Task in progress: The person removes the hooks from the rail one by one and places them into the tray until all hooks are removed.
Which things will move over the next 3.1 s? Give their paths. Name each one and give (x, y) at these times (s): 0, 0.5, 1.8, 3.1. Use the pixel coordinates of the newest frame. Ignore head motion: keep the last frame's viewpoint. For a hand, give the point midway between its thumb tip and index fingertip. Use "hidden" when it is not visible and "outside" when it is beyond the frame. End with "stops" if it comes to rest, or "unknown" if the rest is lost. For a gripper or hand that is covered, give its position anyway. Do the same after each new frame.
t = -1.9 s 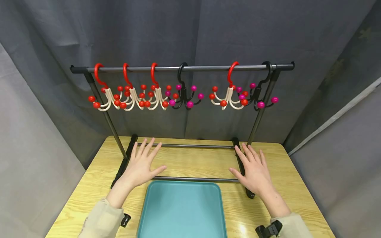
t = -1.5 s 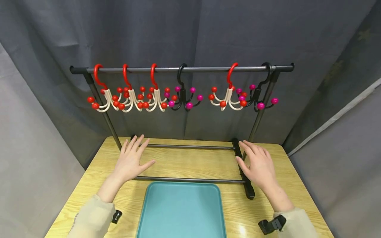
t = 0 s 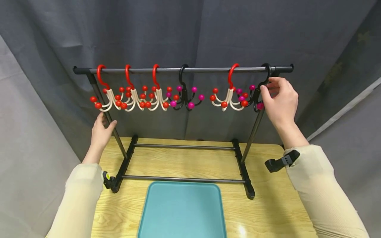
black hook with pink ball tips: (257, 93) (258, 93) (266, 92) (209, 158)
right hand: (271, 83) (272, 76) (284, 75) (218, 145)

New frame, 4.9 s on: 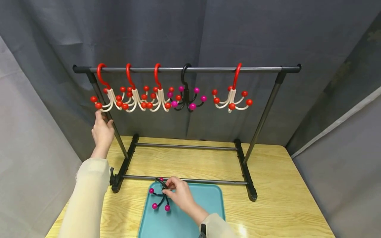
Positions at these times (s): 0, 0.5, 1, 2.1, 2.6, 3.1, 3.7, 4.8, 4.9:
red and white hook: (232, 95) (232, 95) (232, 95) (232, 95) (232, 95) (232, 95) (232, 94) (231, 113) (229, 119)
right hand: (171, 186) (167, 188) (170, 183) (214, 123) (240, 89) (244, 79) (244, 79) (244, 105) (241, 111)

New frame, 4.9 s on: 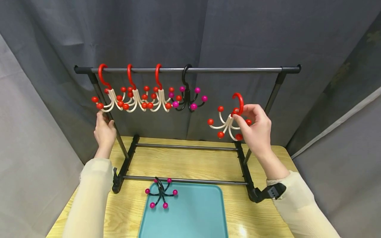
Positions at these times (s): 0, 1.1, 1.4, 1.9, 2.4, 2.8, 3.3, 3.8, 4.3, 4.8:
red and white hook: (230, 120) (199, 163) (194, 170) (188, 180) (183, 187) (180, 192) stops
right hand: (242, 112) (208, 157) (202, 165) (195, 174) (189, 182) (185, 187) (184, 189) (193, 173) (198, 140) (192, 112)

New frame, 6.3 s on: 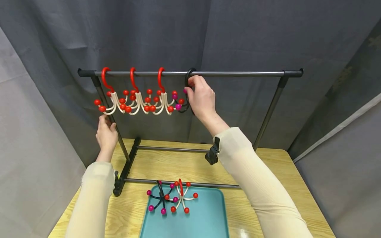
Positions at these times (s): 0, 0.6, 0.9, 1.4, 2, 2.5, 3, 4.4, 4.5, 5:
black hook with pink ball tips: (189, 98) (196, 94) (201, 94) (206, 106) (211, 128) (214, 148) (211, 166) (206, 197) stops
right hand: (193, 85) (201, 80) (208, 81) (215, 92) (220, 116) (223, 137) (219, 158) (212, 191) (212, 192) (212, 195)

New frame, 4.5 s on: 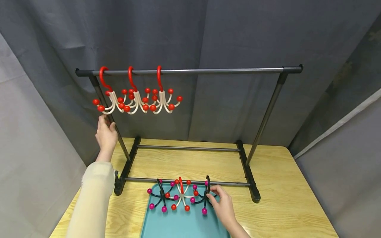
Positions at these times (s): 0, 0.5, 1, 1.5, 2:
left hand: (118, 119) (118, 119) (118, 119) (115, 120) (103, 104)
right hand: (212, 190) (213, 193) (224, 182) (262, 139) (275, 111)

